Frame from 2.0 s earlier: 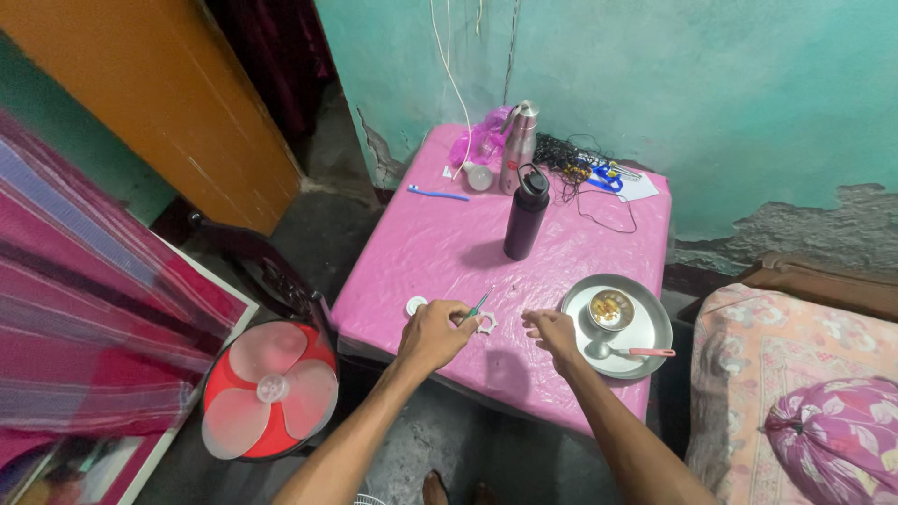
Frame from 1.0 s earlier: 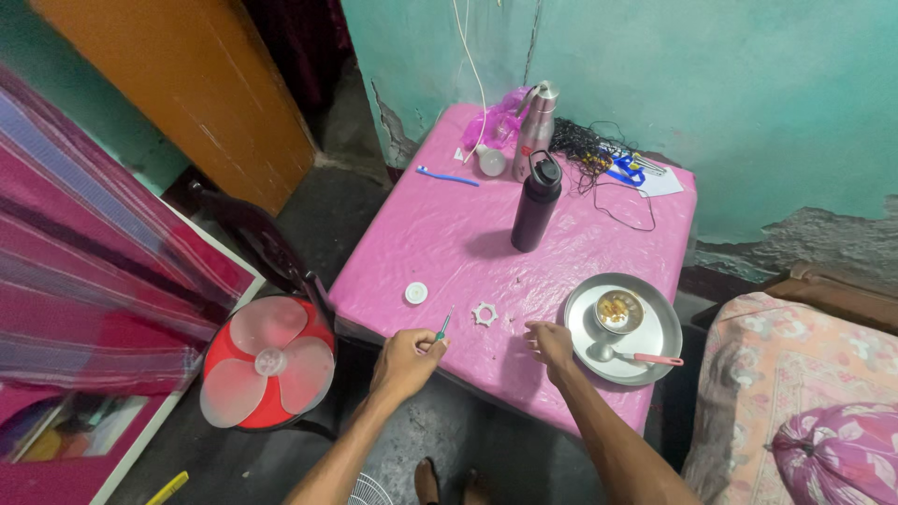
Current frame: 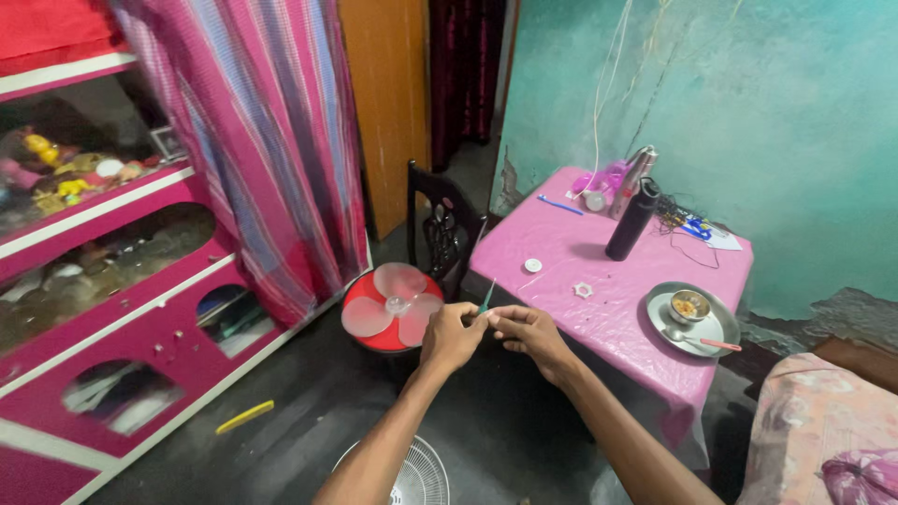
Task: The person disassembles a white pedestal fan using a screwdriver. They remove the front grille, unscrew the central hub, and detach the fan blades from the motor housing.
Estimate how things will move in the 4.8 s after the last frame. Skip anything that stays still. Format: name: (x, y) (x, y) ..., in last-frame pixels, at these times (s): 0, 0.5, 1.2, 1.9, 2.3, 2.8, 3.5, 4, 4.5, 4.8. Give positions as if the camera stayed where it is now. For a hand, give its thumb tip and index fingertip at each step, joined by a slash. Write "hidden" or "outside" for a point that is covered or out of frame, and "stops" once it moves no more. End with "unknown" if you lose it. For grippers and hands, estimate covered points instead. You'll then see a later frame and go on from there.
green-handled screwdriver: (485, 302) (390, 404) outside outside outside outside outside outside outside outside
left hand: (489, 315)/(482, 318) (392, 445)/(382, 437) outside outside outside outside outside outside outside outside
right hand: (494, 317)/(488, 318) (393, 407)/(392, 406) outside outside outside outside outside outside outside outside

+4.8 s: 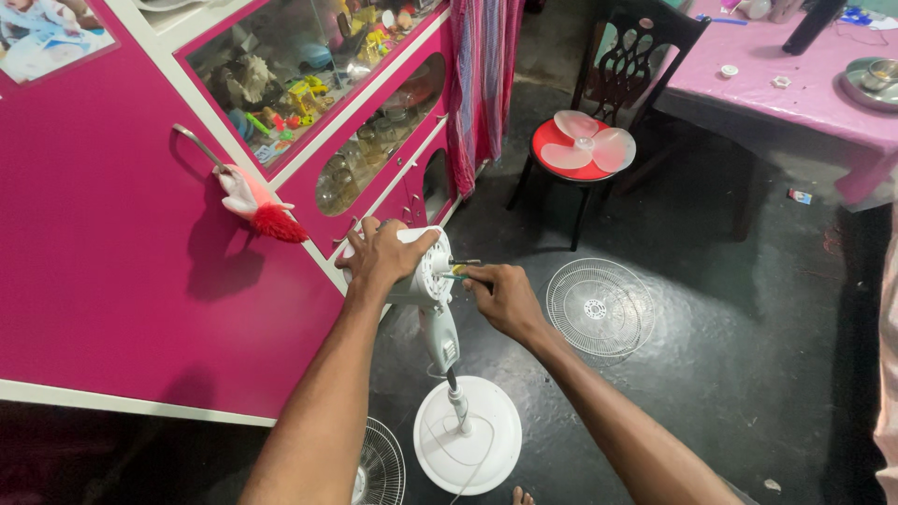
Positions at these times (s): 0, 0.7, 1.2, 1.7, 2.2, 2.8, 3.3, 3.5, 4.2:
right hand: (471, 284)/(463, 269) (471, 291)/(460, 277) (464, 290)/(461, 278) (465, 288)/(461, 285) (456, 287)/(461, 298) (460, 297)/(467, 291) (456, 283)/(466, 291) (459, 288)/(462, 288) (462, 290)/(470, 293)

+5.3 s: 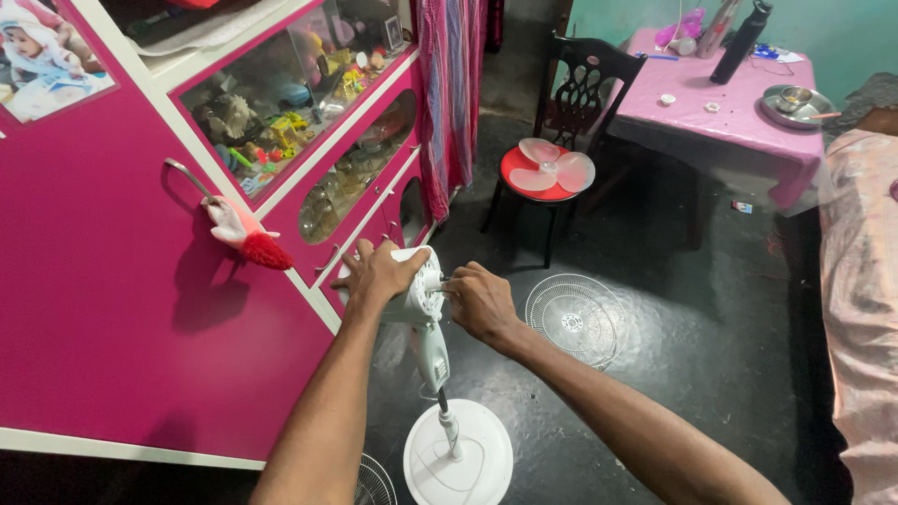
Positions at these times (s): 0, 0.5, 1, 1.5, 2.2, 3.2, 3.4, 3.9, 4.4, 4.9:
right hand: (450, 296)/(445, 289) (442, 299)/(446, 290) (451, 299)/(437, 290) (459, 292)/(454, 293) (469, 294)/(449, 286) (464, 293)/(458, 294) (463, 294)/(456, 291) (453, 296)/(454, 285) (463, 315)/(456, 301) (470, 320)/(461, 305)

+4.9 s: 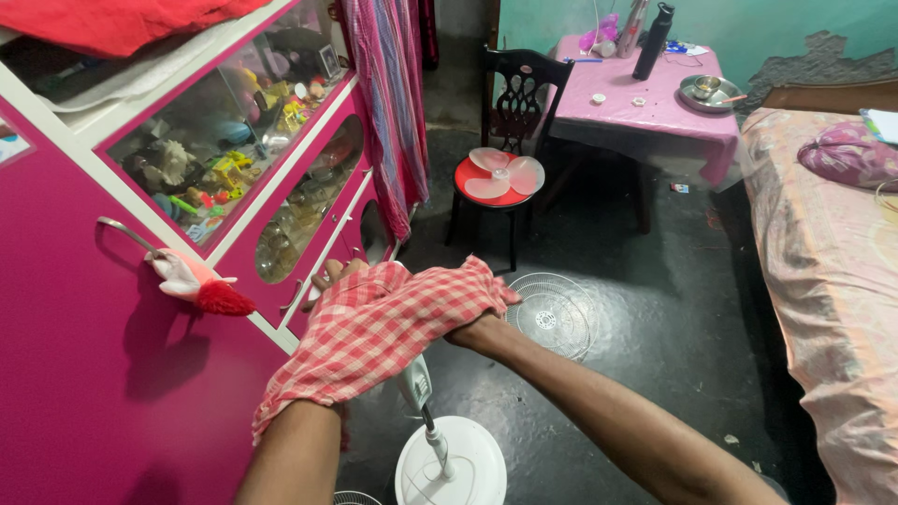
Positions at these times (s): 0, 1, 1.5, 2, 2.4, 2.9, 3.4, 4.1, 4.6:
green-handled screwdriver: hidden hidden (530, 273) (568, 279) (608, 264) (570, 253) (547, 262) (474, 338) (439, 352)
white pedestal fan: (391, 309) (421, 422) (421, 422) (421, 422) (421, 422) (421, 422) (421, 422) (420, 398) (400, 380)
red-and-white checkered cloth: (386, 327) (412, 326) (429, 296) (492, 302) (518, 302) (505, 294) (473, 376) stops
left hand: (392, 278)/(369, 283) (370, 267)/(391, 276) (457, 280)/(450, 274) (550, 322)/(530, 287) (544, 263)/(541, 254) (535, 267)/(521, 252) (463, 326)/(438, 301) (429, 348)/(410, 339) (390, 307)/(380, 309)
right hand: (443, 334)/(432, 320) (504, 399)/(473, 408) (515, 294)/(510, 278) (541, 281)/(535, 269) (587, 257)/(575, 276) (552, 263)/(556, 228) (532, 280)/(519, 275) (463, 374)/(458, 350) (423, 402)/(417, 334)

